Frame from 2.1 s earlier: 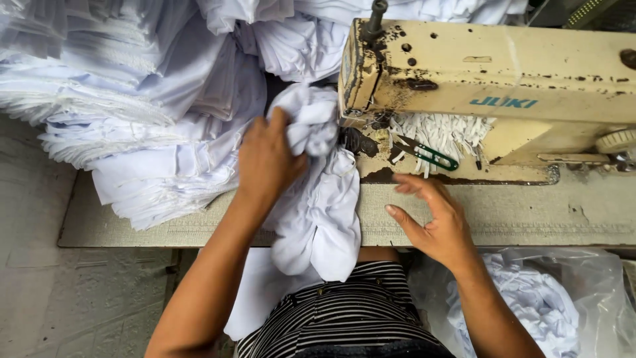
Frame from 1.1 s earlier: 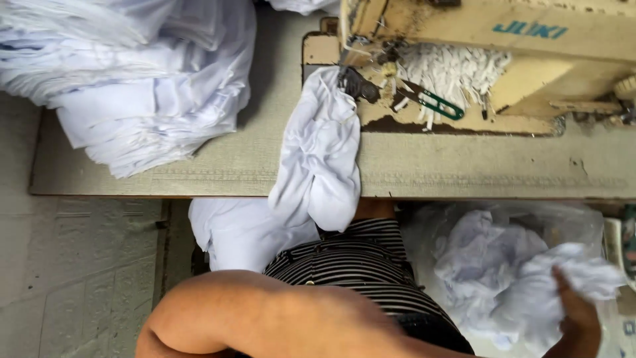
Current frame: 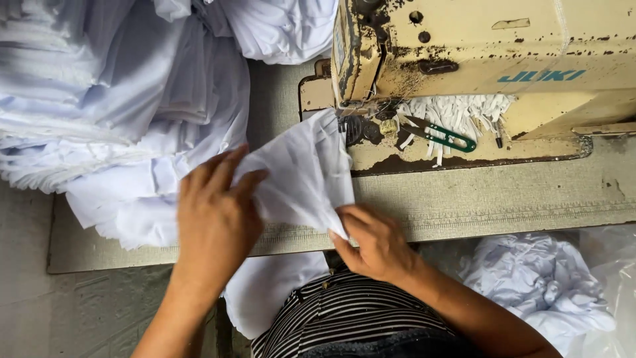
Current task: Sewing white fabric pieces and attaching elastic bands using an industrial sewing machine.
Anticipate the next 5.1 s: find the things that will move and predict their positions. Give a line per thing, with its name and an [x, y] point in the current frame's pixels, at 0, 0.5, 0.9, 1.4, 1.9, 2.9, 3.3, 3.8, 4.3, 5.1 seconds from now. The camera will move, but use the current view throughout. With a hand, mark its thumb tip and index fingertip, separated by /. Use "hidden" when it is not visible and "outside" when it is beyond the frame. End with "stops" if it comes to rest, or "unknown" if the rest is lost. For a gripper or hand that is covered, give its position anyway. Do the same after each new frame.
white fabric piece: [293, 179] [270, 191] [292, 203] [285, 203] [290, 206] [277, 194] [281, 179] [290, 160] [281, 166] [282, 190]
left hand: [243, 195]/[262, 181] [345, 208]/[339, 217] [353, 269]/[360, 237] [349, 270]/[357, 244] [359, 275]/[358, 251] [324, 197]/[355, 175] [326, 173]/[350, 158] [306, 145]/[312, 132] [360, 217]/[371, 183] [353, 255]/[343, 245]
right hand: [334, 233]/[332, 232] [363, 239]/[359, 243] [370, 221]/[362, 180] [368, 240]/[350, 230] [376, 245]/[370, 211] [356, 247]/[348, 239] [355, 221]/[345, 215] [350, 156]/[337, 150] [334, 240]/[330, 234] [366, 236]/[351, 231]

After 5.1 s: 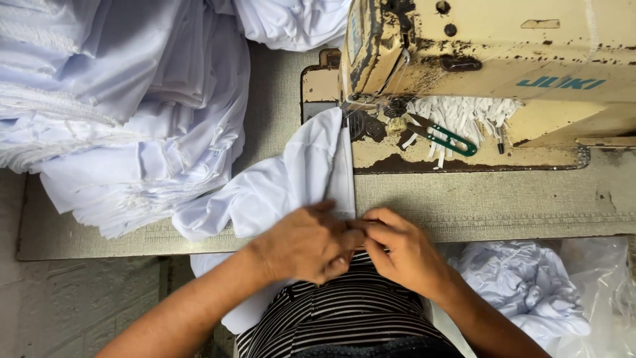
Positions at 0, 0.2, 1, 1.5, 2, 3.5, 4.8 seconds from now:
white fabric piece: [283, 184] [274, 172] [269, 155] [274, 160] [283, 167] [272, 176] [281, 163]
left hand: [351, 255]/[341, 244] [340, 197]/[340, 184] [340, 308]/[332, 293] outside outside/[408, 357] [340, 186]/[350, 175] [343, 188]/[353, 177]
right hand: [365, 236]/[350, 230] [356, 235]/[342, 229] [344, 151]/[328, 144] [338, 175]/[333, 159] [331, 206]/[331, 188] [350, 228]/[341, 221] [357, 229]/[347, 222]

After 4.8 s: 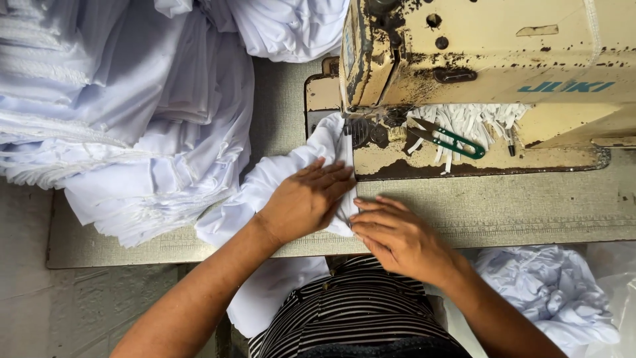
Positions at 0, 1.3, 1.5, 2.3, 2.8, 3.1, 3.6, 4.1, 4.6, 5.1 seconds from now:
white fabric piece: [283, 174] [279, 158] [306, 118] [289, 126] stops
white fabric piece: hidden hidden hidden [286, 280] [287, 284] [285, 285] [263, 305] [293, 319] [283, 309] [299, 335]
left hand: [345, 196]/[355, 185] [336, 167]/[344, 158] [321, 137]/[326, 128] [304, 270]/[293, 264] [294, 263]/[298, 263] [301, 269]/[300, 269] [217, 305]/[218, 302] outside/[329, 352] [241, 341]/[253, 291] outside/[391, 347]
right hand: [360, 237]/[350, 229] [354, 202]/[342, 197] [339, 176]/[326, 168] [315, 274]/[317, 264] [291, 281]/[305, 277] [296, 296]/[302, 270] [321, 303]/[316, 292] [298, 339]/[282, 299] [337, 325]/[326, 305] [333, 336]/[323, 325]

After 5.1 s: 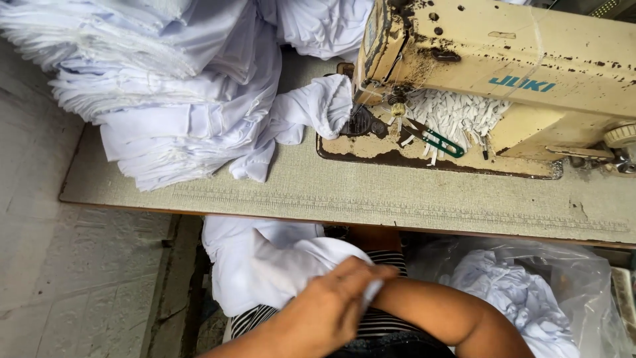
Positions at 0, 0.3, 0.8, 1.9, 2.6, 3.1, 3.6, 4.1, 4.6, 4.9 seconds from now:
white fabric piece: [303, 266] [282, 256] [358, 241] [364, 183] [361, 176] stops
white elastic band: hidden hidden hidden hidden [353, 217] [347, 236] [338, 215] [323, 183] [349, 187] [347, 210]
left hand: [354, 295]/[386, 267] [209, 239]/[223, 196] [344, 211]/[338, 208] [349, 118]/[349, 115] [333, 230]/[356, 213] [308, 250]/[322, 239] [340, 217]/[345, 212] [234, 183]/[235, 178] [253, 167]/[261, 166] [343, 192]/[344, 163]
right hand: [330, 279]/[321, 271] [372, 277]/[362, 270] [375, 226]/[374, 229] [400, 129]/[405, 128] [360, 224]/[358, 219] [385, 240]/[376, 238] [352, 209]/[337, 173] [413, 197]/[409, 187] [447, 168]/[445, 163] [365, 193]/[360, 185]

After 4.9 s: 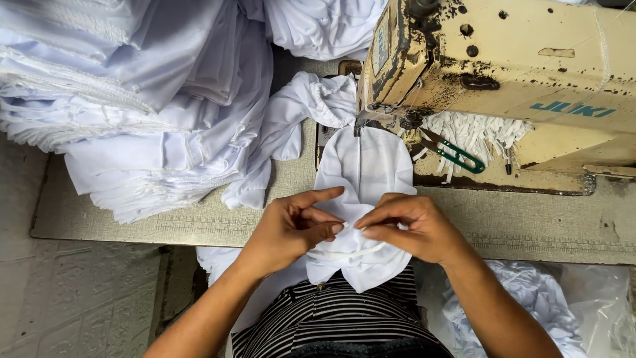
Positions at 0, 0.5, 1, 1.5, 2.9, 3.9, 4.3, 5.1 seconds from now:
white fabric piece: [362, 204] [362, 204] [362, 204] [362, 204] [359, 210] [366, 213] [331, 208] [331, 211]
white elastic band: [346, 253] [339, 247] [359, 175] [355, 190] [359, 161] hidden hidden hidden
green thread snips: [454, 153] [454, 153] [454, 153] [454, 153] [454, 153] [454, 153] [444, 139] [383, 136]
left hand: [341, 232]/[342, 193] [346, 217]/[350, 193] [357, 155]/[360, 151] [350, 153]/[353, 153] [346, 132]/[346, 138] [382, 168]/[372, 130] [354, 152]/[358, 141] [353, 156]/[364, 150]
right hand: [366, 231]/[360, 222] [352, 225]/[355, 210] [373, 158]/[370, 153] [365, 155]/[364, 152] [380, 140]/[366, 137] [560, 159]/[565, 164] [459, 142]/[454, 133] [391, 138]/[409, 147]

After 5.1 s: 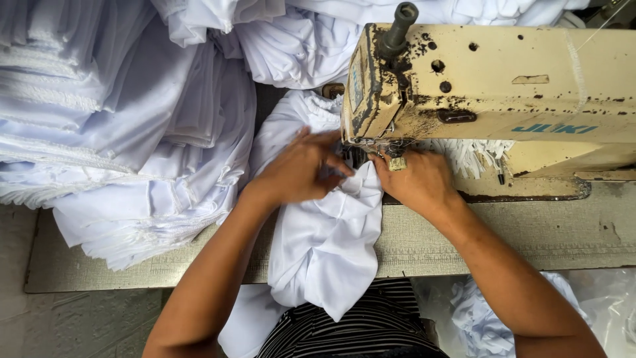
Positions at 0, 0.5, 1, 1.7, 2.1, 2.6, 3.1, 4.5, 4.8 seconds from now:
green thread snips: [373, 155] [456, 166] stops
blue lighter: hidden hidden hidden hidden hidden [248, 240] [215, 214] [393, 310] [336, 355]
right hand: [380, 159]/[399, 166] [384, 214]/[372, 198] [251, 97]/[240, 85] [260, 110]/[261, 93] [279, 115]/[275, 100] [250, 237]/[222, 231] [222, 204]/[221, 207] [420, 317]/[389, 311] outside/[338, 341]

